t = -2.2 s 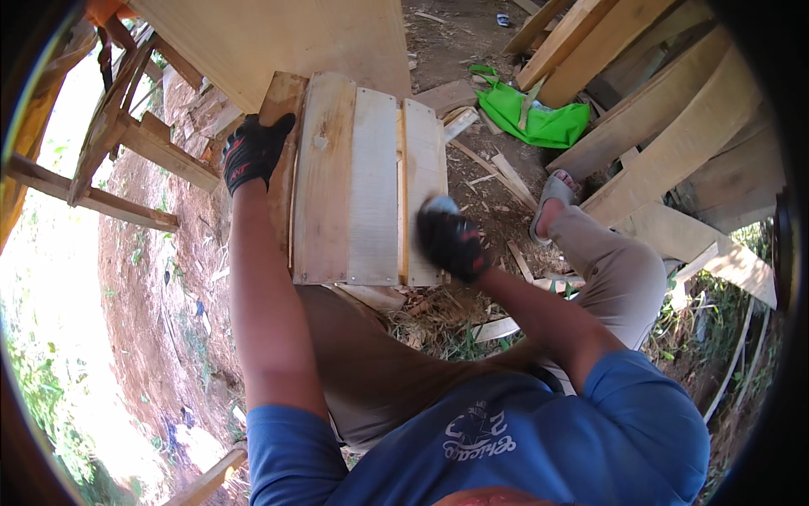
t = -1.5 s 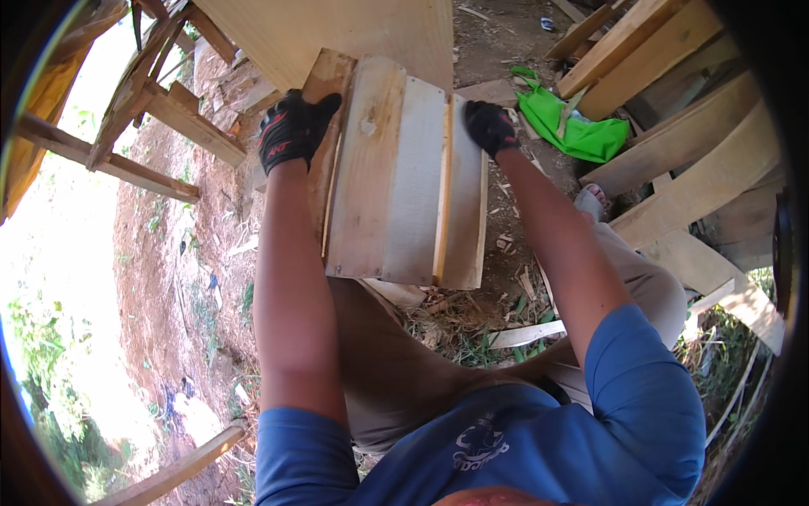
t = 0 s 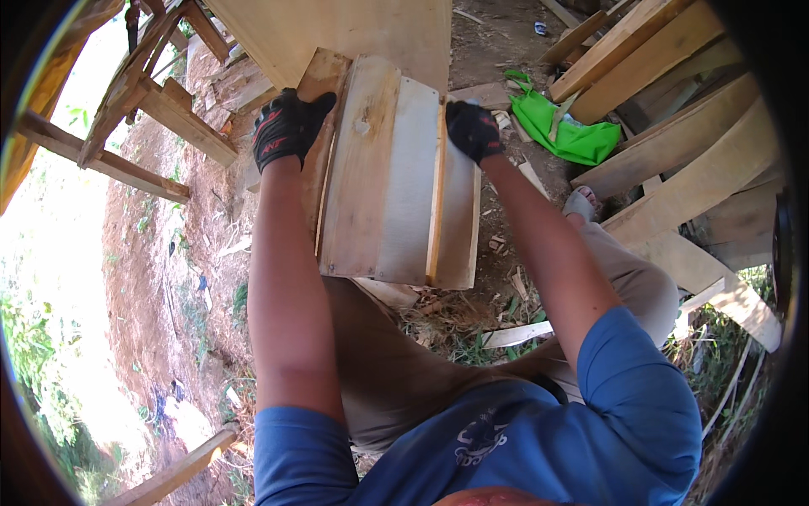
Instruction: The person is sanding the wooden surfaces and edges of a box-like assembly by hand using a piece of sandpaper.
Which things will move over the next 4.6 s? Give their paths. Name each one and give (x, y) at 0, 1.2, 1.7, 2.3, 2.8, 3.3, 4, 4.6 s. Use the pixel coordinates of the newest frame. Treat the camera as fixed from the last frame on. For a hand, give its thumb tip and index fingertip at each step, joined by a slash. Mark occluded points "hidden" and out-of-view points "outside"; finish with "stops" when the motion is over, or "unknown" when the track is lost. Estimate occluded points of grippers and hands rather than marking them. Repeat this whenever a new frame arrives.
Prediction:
small blue-gray sandpaper piece: hidden hidden (468, 249) (468, 223) (468, 202) (459, 164) (471, 204) (450, 138)
right hand: (446, 110)/(451, 120) (448, 103)/(452, 114) (453, 268)/(454, 267) (446, 100)/(449, 111) (453, 220)/(459, 221) (445, 181)/(446, 184) (457, 217)/(458, 222) (447, 138)/(450, 149)

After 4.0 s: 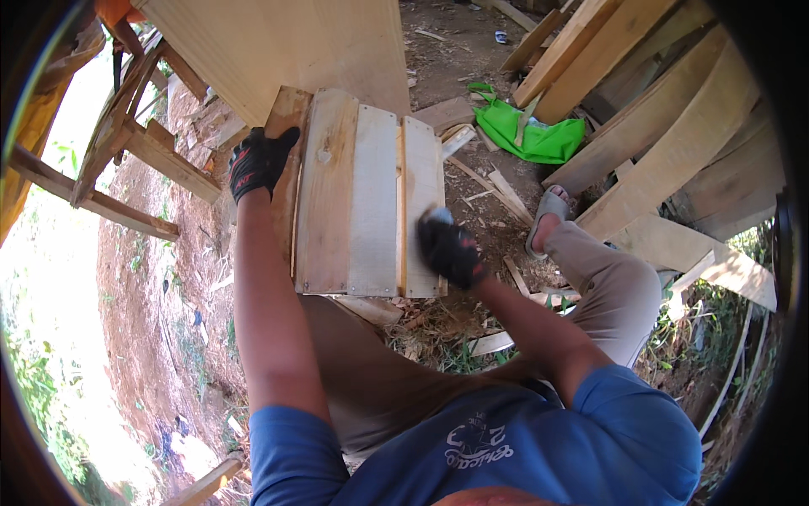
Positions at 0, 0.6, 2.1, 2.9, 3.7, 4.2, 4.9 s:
small blue-gray sandpaper piece: (437, 216) (411, 156) hidden (427, 211) (432, 234) (418, 150) (444, 229)
right hand: (425, 230)/(426, 235) (408, 157)/(414, 167) (411, 118)/(418, 130) (412, 222)/(418, 227) (417, 252)/(421, 254) (414, 148)/(420, 160) (428, 244)/(436, 246)

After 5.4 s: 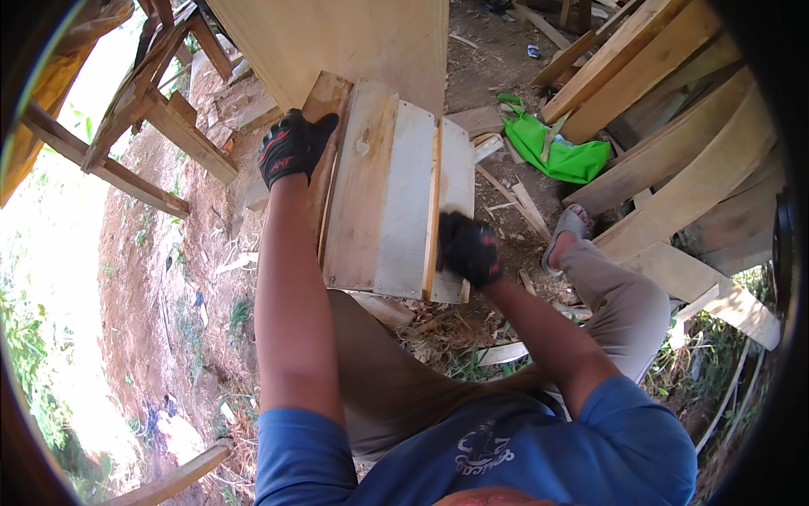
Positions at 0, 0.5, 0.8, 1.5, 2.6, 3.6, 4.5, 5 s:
small blue-gray sandpaper piece: (453, 216) (460, 188) (465, 171) (461, 194) (452, 205) (446, 261) (454, 182) (452, 271)
right hand: (442, 225)/(447, 228) (444, 112)/(448, 122) (446, 176)/(451, 188) (460, 194)/(459, 207) (437, 221)/(439, 215) (427, 283)/(428, 277) (439, 196)/(445, 201) (431, 291)/(439, 287)

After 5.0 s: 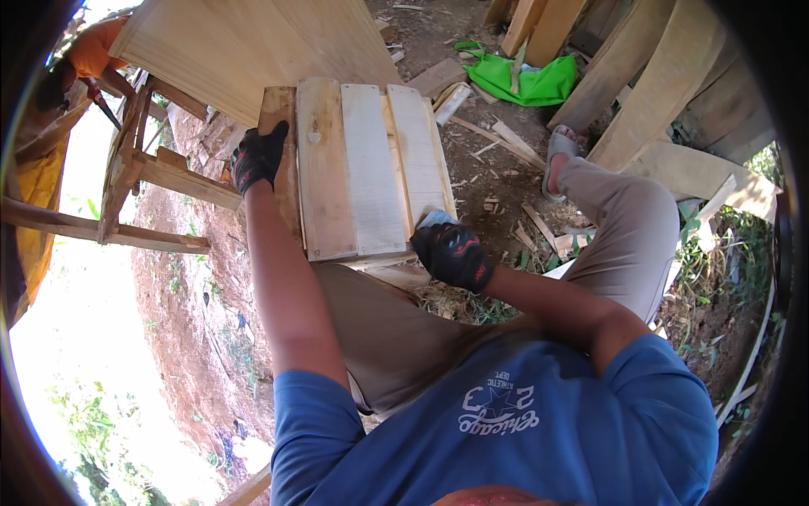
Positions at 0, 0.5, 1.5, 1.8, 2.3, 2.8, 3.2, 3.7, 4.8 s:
small blue-gray sandpaper piece: (435, 220) (410, 121) (423, 166) (406, 119) (452, 223) (417, 145) (432, 153) (435, 187) (420, 182)
right hand: (420, 244)/(427, 238) (408, 128)/(413, 136) (420, 182)/(422, 180) (402, 120)/(414, 134) (440, 239)/(443, 238) (415, 149)/(426, 155) (416, 166)/(427, 173) (417, 206)/(424, 208) (410, 188)/(420, 195)

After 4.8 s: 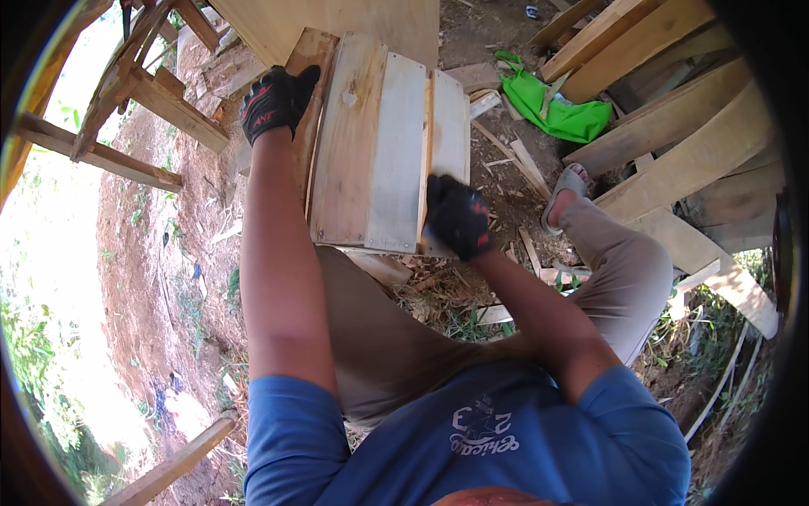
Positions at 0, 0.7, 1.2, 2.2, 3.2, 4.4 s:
small blue-gray sandpaper piece: (441, 180) (451, 145) (458, 207) (453, 219) (436, 118) (429, 70)
right hand: (430, 183)/(435, 193) (432, 160)/(437, 170) (444, 226)/(442, 224) (436, 232)/(438, 230) (421, 134)/(418, 130) (433, 78)/(429, 72)

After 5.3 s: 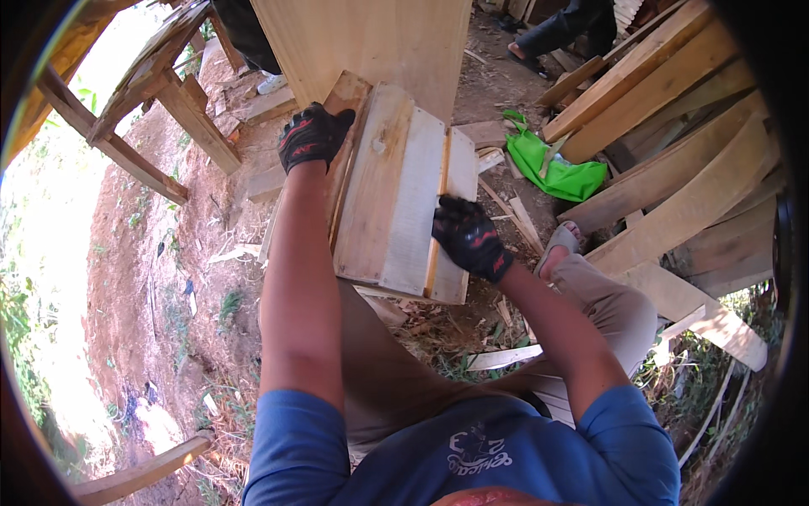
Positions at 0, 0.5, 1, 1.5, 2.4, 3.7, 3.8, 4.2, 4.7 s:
small blue-gray sandpaper piece: (444, 201) (442, 254) (450, 137) (435, 249) (448, 135) (452, 138) (450, 139) (443, 223) (448, 208)
right hand: (439, 232)/(435, 222) (442, 289)/(428, 279) (450, 149)/(448, 145) (429, 279)/(423, 269) (444, 150)/(444, 147) (451, 149)/(450, 147) (450, 150)/(448, 146) (441, 252)/(433, 242) (447, 232)/(441, 224)

